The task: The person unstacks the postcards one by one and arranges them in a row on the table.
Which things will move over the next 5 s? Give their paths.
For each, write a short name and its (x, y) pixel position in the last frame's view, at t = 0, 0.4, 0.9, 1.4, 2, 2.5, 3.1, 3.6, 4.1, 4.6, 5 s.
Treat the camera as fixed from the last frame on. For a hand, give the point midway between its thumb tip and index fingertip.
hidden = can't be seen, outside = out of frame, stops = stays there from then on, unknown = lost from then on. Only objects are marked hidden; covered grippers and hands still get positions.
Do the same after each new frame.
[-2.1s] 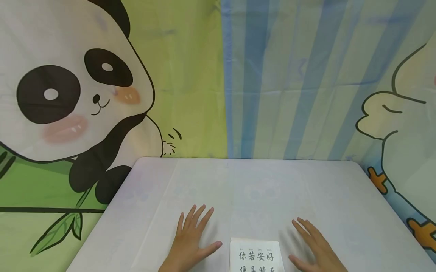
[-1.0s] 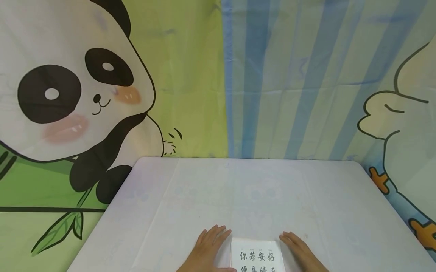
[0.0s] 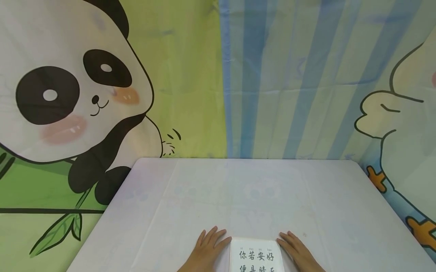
white postcard with large black calligraphy: (256, 260) (256, 260) (256, 261) (256, 260) (257, 253) (258, 248) (263, 237) (266, 230) (269, 222) (277, 219) (285, 212)
left hand: (230, 260) (230, 259) (230, 260) (229, 259) (232, 254) (234, 250) (238, 240) (240, 235) (245, 226) (253, 223) (261, 217)

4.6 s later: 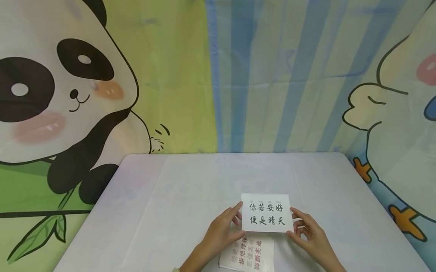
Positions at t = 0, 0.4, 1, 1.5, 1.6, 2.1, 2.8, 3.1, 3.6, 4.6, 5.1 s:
white postcard with large black calligraphy: (267, 213) (275, 206) (286, 202) (296, 200) (298, 200) (306, 198) (313, 202) (312, 205) (309, 209) stops
left hand: (243, 218) (251, 212) (263, 209) (273, 207) (275, 207) (285, 204) (290, 210) (290, 215) (290, 219) stops
right hand: (288, 222) (296, 218) (307, 213) (317, 212) (319, 212) (328, 213) (337, 217) (337, 219) (335, 224) stops

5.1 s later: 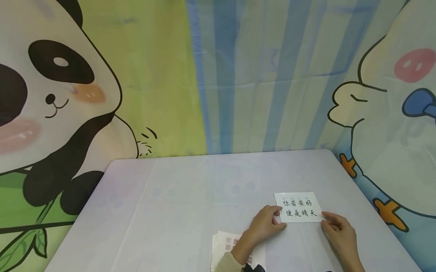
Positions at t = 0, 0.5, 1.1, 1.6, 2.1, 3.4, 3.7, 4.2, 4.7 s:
left hand: (283, 218) (277, 210) (260, 207) (242, 215) (229, 221) (212, 246) (213, 246) (213, 247) (211, 240)
right hand: (325, 220) (322, 219) (310, 220) (297, 224) (286, 231) (264, 249) (263, 249) (262, 248) (262, 245)

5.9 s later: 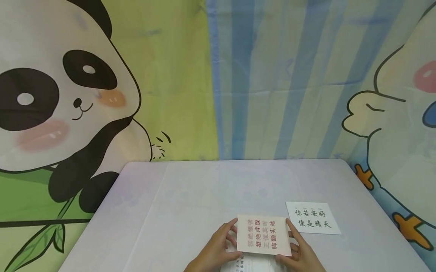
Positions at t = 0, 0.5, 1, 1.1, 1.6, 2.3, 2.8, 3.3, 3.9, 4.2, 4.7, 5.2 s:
cream postcard with red characters: (263, 234) (269, 226) (269, 218) (270, 217) (270, 214) (269, 217) stops
left hand: (240, 237) (246, 229) (246, 224) (247, 223) (248, 222) (247, 223) (246, 224) (246, 224) (246, 224) (247, 225) (245, 223) (242, 230)
right hand: (280, 239) (286, 233) (287, 229) (288, 228) (287, 225) (286, 227) (287, 227) (287, 228) (286, 229) (288, 229) (290, 230) (280, 239)

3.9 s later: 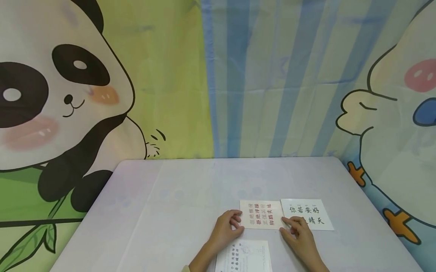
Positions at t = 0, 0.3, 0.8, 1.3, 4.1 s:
white postcard with small print and lines: (244, 260) (244, 260) (244, 260) (244, 260) (244, 251)
left hand: (241, 222) (242, 223) (241, 221) (237, 228) (217, 255)
right hand: (280, 226) (283, 226) (285, 227) (275, 236) unknown

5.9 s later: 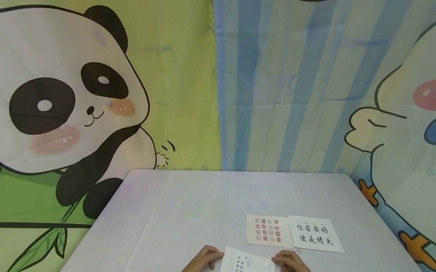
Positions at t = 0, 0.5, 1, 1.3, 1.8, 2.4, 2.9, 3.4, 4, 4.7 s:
white postcard with small print and lines: (247, 265) (249, 267) (249, 268) (249, 267) (248, 263) (245, 259) (241, 249) (236, 242) (230, 234) (227, 225)
right hand: (272, 270) outside outside outside (275, 268) (272, 261) (265, 254) (257, 250) (248, 241) (245, 234)

